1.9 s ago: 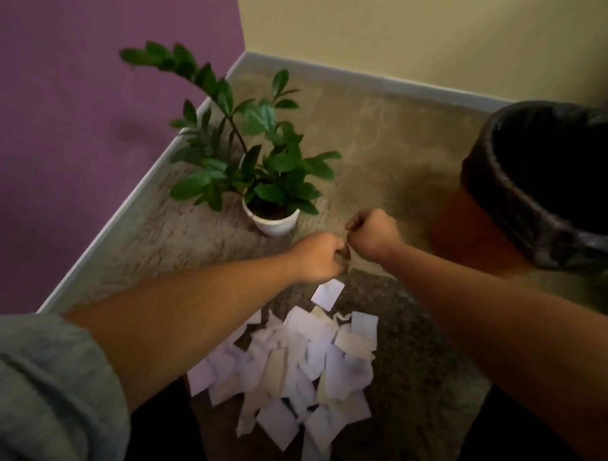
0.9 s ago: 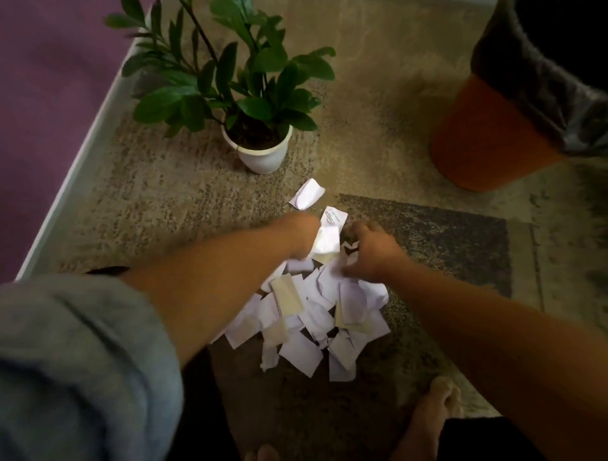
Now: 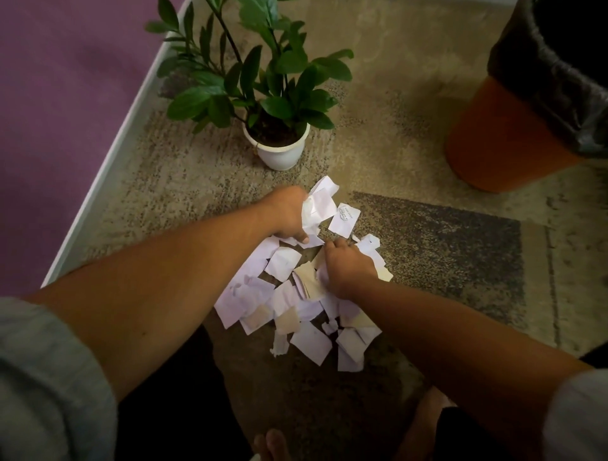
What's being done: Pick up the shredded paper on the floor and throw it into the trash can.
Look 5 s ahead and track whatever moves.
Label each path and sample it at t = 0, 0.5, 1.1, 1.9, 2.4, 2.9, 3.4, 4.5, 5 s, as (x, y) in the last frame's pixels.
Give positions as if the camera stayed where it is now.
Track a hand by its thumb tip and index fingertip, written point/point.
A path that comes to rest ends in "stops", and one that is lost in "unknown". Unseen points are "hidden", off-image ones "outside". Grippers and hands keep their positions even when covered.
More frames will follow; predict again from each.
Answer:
bunch of white paper scraps: (316, 209) (317, 202) (312, 200) (313, 197) (311, 168) (443, 65) outside outside hidden
bunch of white and cream paper scraps: (321, 278) (327, 278) (324, 285) (329, 268) (369, 190) (511, 52) outside outside hidden
left hand: (312, 242)/(303, 202) (316, 230)/(305, 189) (310, 227)/(297, 189) (312, 224)/(299, 183) (320, 190)/(299, 160) (467, 106)/(447, 78) outside outside (527, 19)/(498, 25)
right hand: (328, 266)/(329, 246) (328, 257)/(330, 255) (316, 270)/(309, 259) (334, 252)/(329, 245) (376, 169)/(371, 169) (526, 46)/(531, 36) outside outside (563, 33)/(551, 34)

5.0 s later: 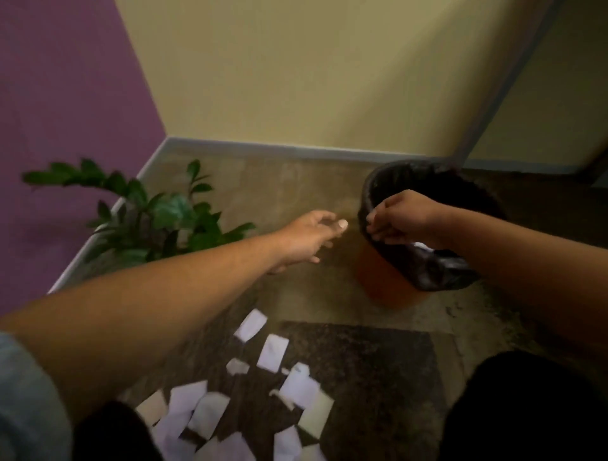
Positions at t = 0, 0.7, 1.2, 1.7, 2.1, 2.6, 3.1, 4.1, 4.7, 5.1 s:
bunch of white and cream paper scraps: (182, 413) (182, 413) (171, 418) (164, 412) (183, 401) (193, 382) (156, 380) (160, 421) (151, 397) (155, 382)
small bunch of white paper scraps: hidden hidden hidden hidden (216, 392) (216, 392) (203, 360) (214, 371) (214, 393) (226, 390)
left hand: (344, 222)/(337, 217) (163, 450)/(207, 389) (187, 421)/(206, 378) outside/(167, 395) (188, 415)/(176, 366) (198, 389)/(195, 360) (156, 381)/(157, 368) (150, 432)/(158, 412) (152, 405)/(158, 386) (155, 388)/(166, 368)
right hand: (375, 223)/(368, 223) (256, 386)/(257, 367) outside (193, 435)/(185, 403) (240, 386)/(244, 352) (248, 364)/(251, 349) (191, 404)/(208, 338) (219, 368)/(225, 369) (221, 394)/(217, 390) (237, 394)/(234, 395)

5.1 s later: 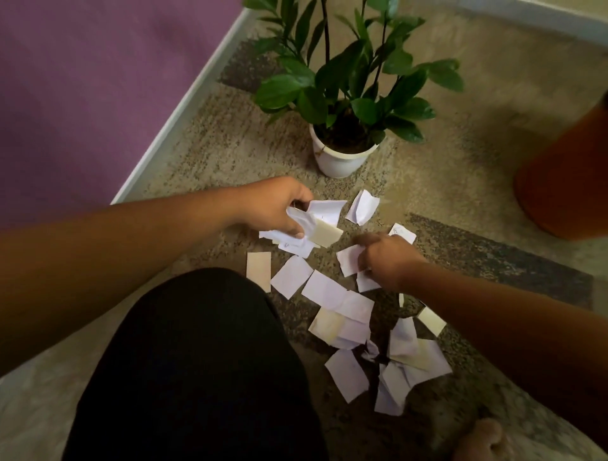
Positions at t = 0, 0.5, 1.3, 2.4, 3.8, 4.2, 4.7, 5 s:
bunch of white and cream paper scraps: (308, 229) (422, 208) outside hidden hidden hidden hidden hidden
small bunch of white paper scraps: (354, 261) (465, 214) outside hidden hidden hidden hidden hidden
bunch of tan and white paper scraps: (275, 274) (275, 274) (275, 274) (275, 274) (305, 263) (334, 255) (355, 223) (355, 226)
bunch of white paper scraps: (338, 307) (338, 307) (338, 307) (338, 307) (345, 301) (389, 244) (395, 247) (412, 242)
left hand: (302, 236)/(310, 219) (416, 223)/(435, 187) outside outside (308, 270)/(323, 260) (341, 259)/(364, 237) (366, 227)/(372, 176) (366, 228)/(362, 195)
right hand: (365, 269)/(358, 270) (440, 204)/(441, 192) outside outside (356, 309)/(341, 278) (389, 245)/(391, 243) (401, 250)/(391, 239) (421, 239)/(422, 225)

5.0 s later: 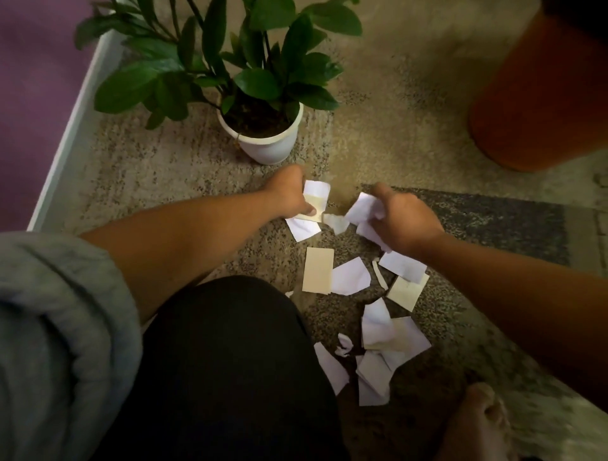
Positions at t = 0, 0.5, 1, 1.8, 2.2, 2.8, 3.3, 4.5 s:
bunch of tan and white paper scraps: (310, 210) (286, 251) (275, 255) (536, 114) outside outside hidden hidden
bunch of white paper scraps: (367, 217) (344, 262) (327, 267) outside outside outside hidden hidden
crumpled bunch of paper scraps: (385, 349) (385, 349) (385, 349) (385, 349) (385, 349) (385, 349) (385, 349) (372, 336)
left hand: (316, 213)/(305, 177) (296, 251)/(297, 235) (285, 253)/(285, 241) (515, 79)/(531, 76) outside outside (513, 110)/(503, 98) (304, 285)/(298, 283)
right hand: (374, 213)/(372, 197) (341, 262)/(325, 231) (328, 269)/(329, 251) (568, 18)/outside outside outside outside (363, 311)/(373, 244)

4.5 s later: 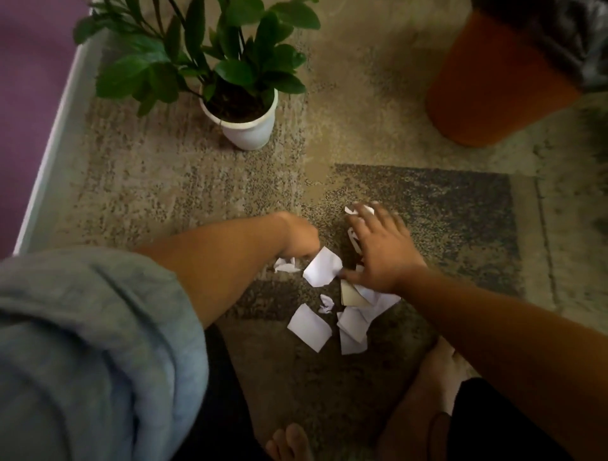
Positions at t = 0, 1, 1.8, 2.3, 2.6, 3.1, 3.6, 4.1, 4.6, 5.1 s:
crumpled bunch of paper scraps: (350, 295) (349, 257) (358, 238) (336, 246) (340, 248) (362, 193) (510, 16) outside outside hidden
left hand: (288, 254)/(282, 252) (289, 232)/(308, 233) (302, 266)/(330, 236) (325, 252)/(333, 192) (329, 254)/(345, 218) (357, 210)/(354, 192) (485, 38)/(472, 24) outside outside outside
right hand: (340, 271)/(346, 214) (323, 364)/(301, 326) (358, 223)/(389, 182) (342, 257)/(348, 217) (355, 236)/(347, 215) (370, 184)/(356, 175) outside outside outside outside

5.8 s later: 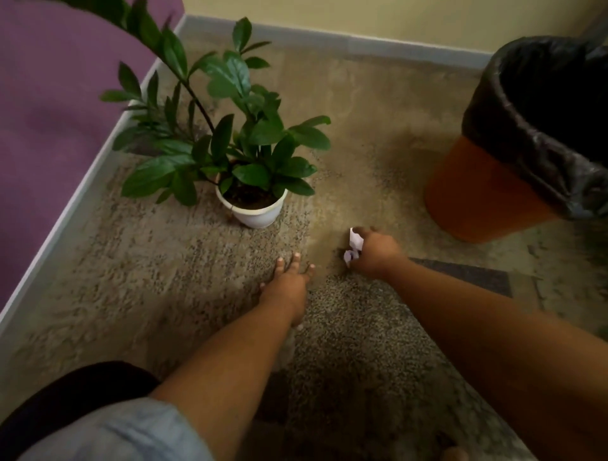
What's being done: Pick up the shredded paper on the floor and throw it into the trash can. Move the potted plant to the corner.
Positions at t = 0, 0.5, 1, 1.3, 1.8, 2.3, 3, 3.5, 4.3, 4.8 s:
potted plant in white pot: (251, 185) (251, 185) (251, 185) (251, 185) (251, 185) (251, 185) (251, 185) (253, 181) outside hidden
small white paper scraps: (354, 246) (347, 251) (376, 188) (403, 131) hidden hidden hidden hidden hidden hidden
left hand: (298, 327)/(313, 263) (297, 325)/(310, 262) (296, 326)/(310, 262) (297, 327)/(309, 261) (299, 324)/(311, 258) (277, 296)/(264, 261) (258, 231)/(225, 213) (259, 221)/(242, 210) outside unknown
right hand: (350, 258)/(356, 235) (356, 259)/(345, 244) (358, 227)/(349, 225) (403, 123)/(409, 117) (555, 81)/(557, 91) (320, 238)/(327, 236) (271, 231)/(278, 188) (267, 221)/(273, 196) outside unknown

